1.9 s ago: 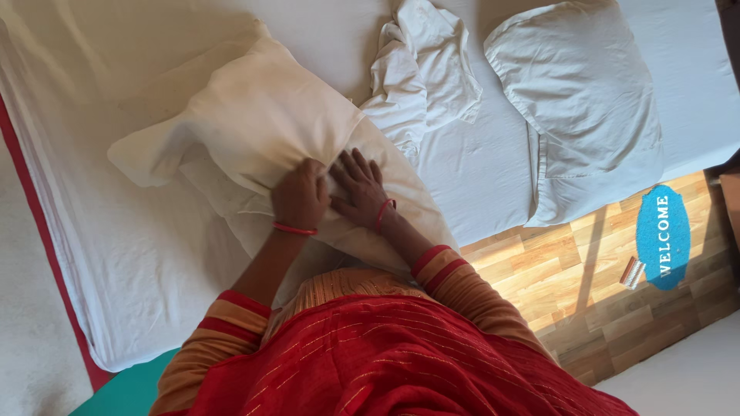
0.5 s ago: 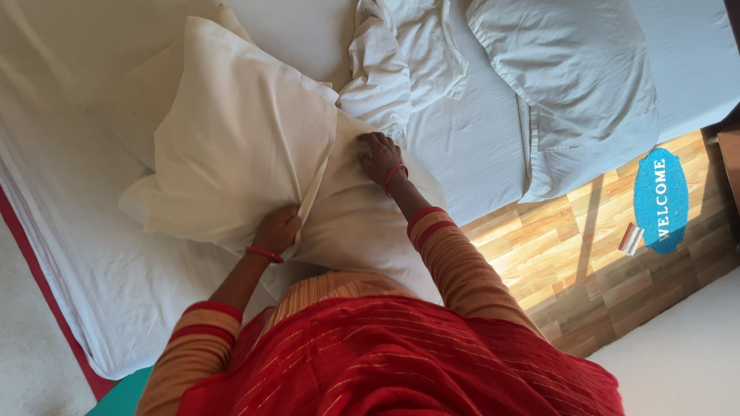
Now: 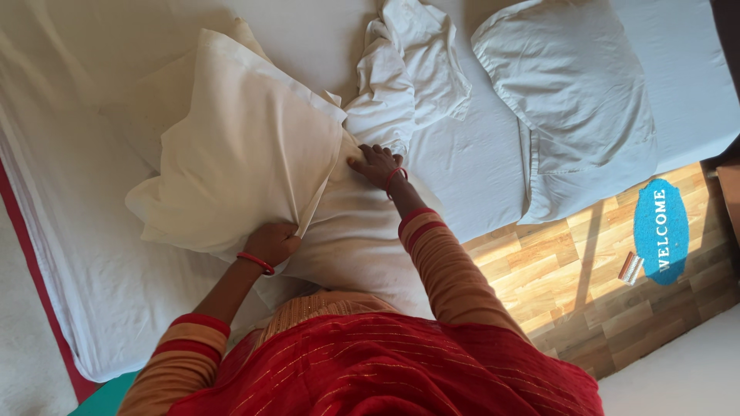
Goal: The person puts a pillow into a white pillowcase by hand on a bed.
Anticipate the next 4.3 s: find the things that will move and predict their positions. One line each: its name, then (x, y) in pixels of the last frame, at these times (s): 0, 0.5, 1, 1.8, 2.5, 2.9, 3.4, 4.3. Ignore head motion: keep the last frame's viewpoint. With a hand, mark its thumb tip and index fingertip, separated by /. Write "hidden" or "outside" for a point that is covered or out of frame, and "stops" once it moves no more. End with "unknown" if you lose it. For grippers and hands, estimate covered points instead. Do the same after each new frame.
white pillowcase: (243, 150) (242, 155) (232, 176) (212, 207) (205, 146) (225, 154) (237, 158) (243, 124)
cream pillow: (358, 225) (357, 229) (377, 238) (379, 215) (388, 213) (378, 217) (380, 217) (367, 189)
left hand: (298, 239)/(293, 241) (324, 195)/(309, 193) (344, 182)/(339, 174) (313, 162)/(305, 168) (376, 175)/(376, 167) (337, 199)/(318, 174) (354, 196)/(350, 192) (282, 213)/(272, 206)
right hand: (348, 163)/(361, 145) (357, 164)/(361, 166) (345, 191)/(351, 189) (321, 202)/(329, 169) (341, 184)/(345, 168) (341, 201)/(355, 151) (354, 195)/(372, 151) (337, 192)/(339, 178)

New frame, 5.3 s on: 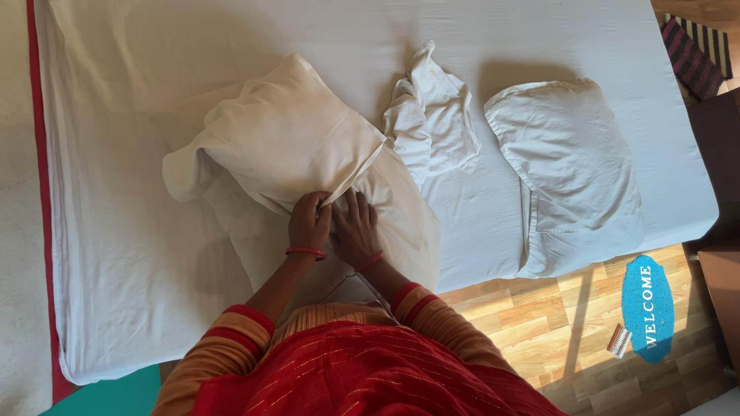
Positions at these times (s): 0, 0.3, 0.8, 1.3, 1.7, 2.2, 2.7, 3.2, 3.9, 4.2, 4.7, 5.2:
white pillowcase: (277, 133) (275, 132) (267, 133) (258, 124) (226, 161) (226, 168) (234, 166) (227, 169) (223, 188) (212, 189) (219, 192) (198, 208)
cream pillow: (387, 220) (385, 211) (379, 216) (377, 262) (353, 239) (349, 222) (358, 211) (350, 228) (348, 231) (348, 238) (359, 231) (362, 220)
left hand: (327, 203)/(327, 195) (307, 218)/(297, 207) (299, 202)/(294, 195) (356, 214)/(351, 204) (288, 217)/(280, 212) (294, 236)/(294, 230) (294, 245)/(286, 240) (300, 206)/(295, 204) (296, 247)/(297, 245) (304, 234)/(285, 218) (324, 221)/(321, 216) (318, 194)/(309, 165)
right hand: (331, 230)/(330, 197) (336, 217)/(325, 188) (334, 235)/(332, 186) (340, 202)/(345, 180) (309, 234)/(295, 208) (297, 247)/(289, 227) (301, 253)/(294, 241) (320, 220)/(325, 192) (332, 208)/(337, 196) (332, 199)/(336, 198) (336, 211)/(342, 216) (318, 230)/(324, 227)

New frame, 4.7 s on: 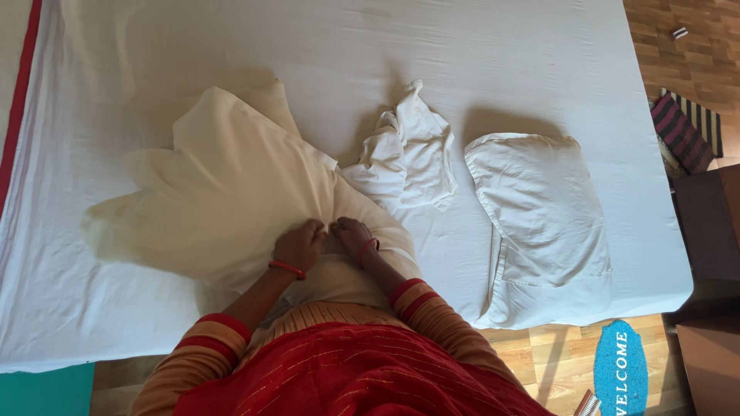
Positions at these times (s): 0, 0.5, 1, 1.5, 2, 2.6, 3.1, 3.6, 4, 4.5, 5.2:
white pillowcase: (225, 191) (203, 202) (207, 219) (214, 226) (220, 229) (186, 160) (219, 163) (223, 169) (228, 168) (220, 174) (237, 171)
cream pillow: (353, 248) (359, 237) (357, 236) (358, 255) (356, 254) (359, 241) (359, 254) (363, 261) (387, 263) (385, 258) (387, 247)
left hand: (322, 233)/(320, 228) (321, 206)/(316, 177) (293, 203)/(283, 199) (319, 240)/(315, 237) (318, 246)/(318, 252) (313, 206)/(311, 213) (304, 195)/(300, 174) (328, 173)/(316, 176) (359, 194)/(354, 194) (350, 212)/(336, 200) (349, 230)/(343, 223)
right hand: (333, 226)/(338, 232) (316, 240)/(320, 239) (313, 251)/(319, 248) (332, 211)/(334, 204) (330, 229)/(340, 196) (335, 182)/(363, 169) (314, 225)/(332, 181) (316, 234)/(331, 185) (318, 250)/(324, 232) (317, 244)/(329, 225) (342, 232)/(348, 213)

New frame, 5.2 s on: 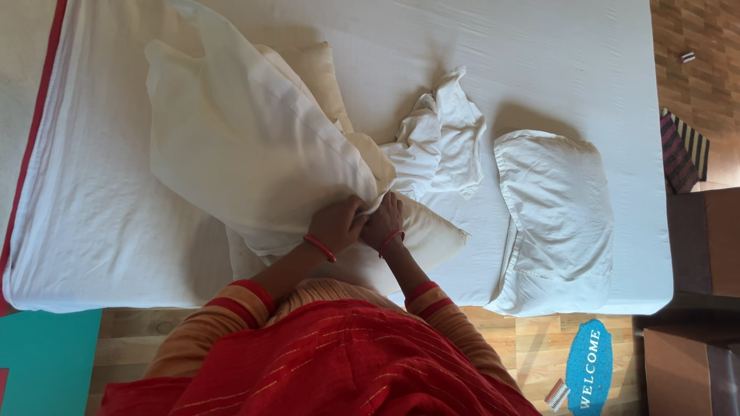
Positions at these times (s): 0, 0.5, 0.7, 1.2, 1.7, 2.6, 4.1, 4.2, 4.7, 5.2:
white pillowcase: (260, 139) (268, 138) (264, 140) (271, 133) (275, 133) (283, 124) (287, 126) (288, 121) (328, 94) (288, 99)
cream pillow: (399, 237) (397, 242) (400, 237) (400, 234) (402, 231) (394, 222) (395, 211) (394, 207) (375, 243) (359, 225)
left hand: (367, 216)/(361, 207) (335, 228)/(329, 221) (347, 231)/(339, 222) (341, 230)/(335, 220) (323, 234)/(314, 229) (318, 231)/(314, 224) (316, 233)/(311, 214) (314, 224)/(306, 206) (373, 175)/(363, 167) (309, 166)/(298, 162)
right hand: (356, 216)/(364, 198) (347, 238)/(380, 202) (343, 235)/(376, 197) (335, 243)/(368, 204) (337, 242)/(368, 200) (363, 225)/(362, 206) (360, 223)/(364, 203) (361, 214)/(366, 194) (403, 184)/(408, 176) (336, 200)/(342, 169)

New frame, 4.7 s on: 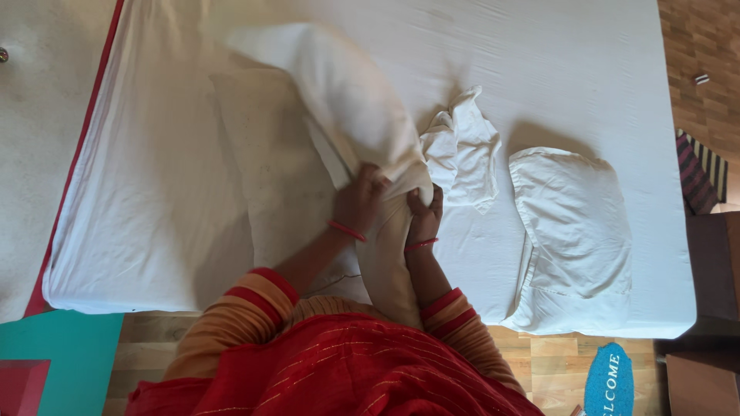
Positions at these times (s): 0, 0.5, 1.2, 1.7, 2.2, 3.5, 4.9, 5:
white pillowcase: (341, 104) (303, 110) (294, 122) (290, 134) (290, 129) (292, 138) (274, 154) (271, 153)
cream pillow: (387, 248) (370, 231) (368, 226) (381, 230) (383, 236) (372, 247) (381, 252) (379, 251)
left hand: (385, 181)/(375, 173) (323, 173)/(312, 170) (316, 192)/(310, 190) (315, 238)/(307, 231) (343, 208)/(341, 197) (338, 214)/(330, 205) (351, 206)/(350, 205) (347, 210)/(348, 210)
right hand: (414, 190)/(420, 182) (349, 205)/(355, 176) (314, 229)/(318, 191) (352, 208)/(351, 199) (361, 211)/(364, 202) (369, 202)/(384, 189) (373, 210)/(380, 189) (379, 202)/(386, 181)

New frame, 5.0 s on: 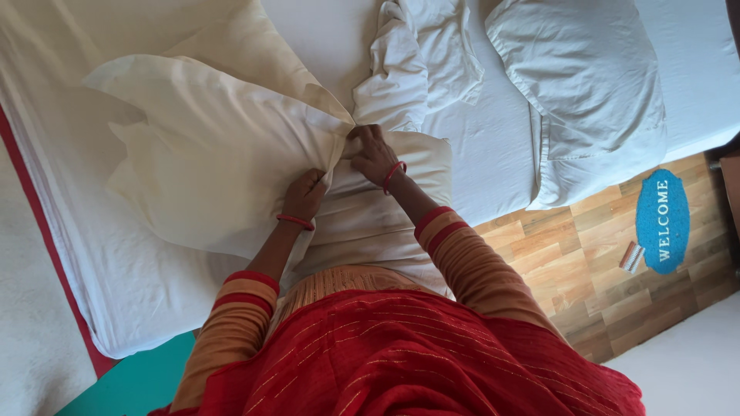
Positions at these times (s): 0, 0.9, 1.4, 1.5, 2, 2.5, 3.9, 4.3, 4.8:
white pillowcase: (220, 156) (206, 153) (209, 128) (223, 127) (251, 96) (259, 94) (248, 61) (226, 66) (204, 66)
cream pillow: (376, 208) (377, 197) (398, 193) (410, 189) (395, 192) (391, 197) (360, 173) (360, 173) (354, 165)
left hand: (324, 183)/(326, 181) (334, 133)/(321, 124) (387, 139)/(378, 134) (404, 143)/(393, 140) (365, 155)/(360, 136) (342, 164)/(335, 163) (279, 165)/(263, 160) (253, 175)/(245, 175) (263, 164)/(256, 164)
right hand: (352, 162)/(353, 135) (338, 167)/(339, 134) (357, 157)/(364, 143) (356, 154)/(365, 140) (352, 165)/(362, 134) (347, 189)/(359, 146) (415, 356)/(389, 341) (401, 283)/(397, 289) (344, 223)/(348, 168)

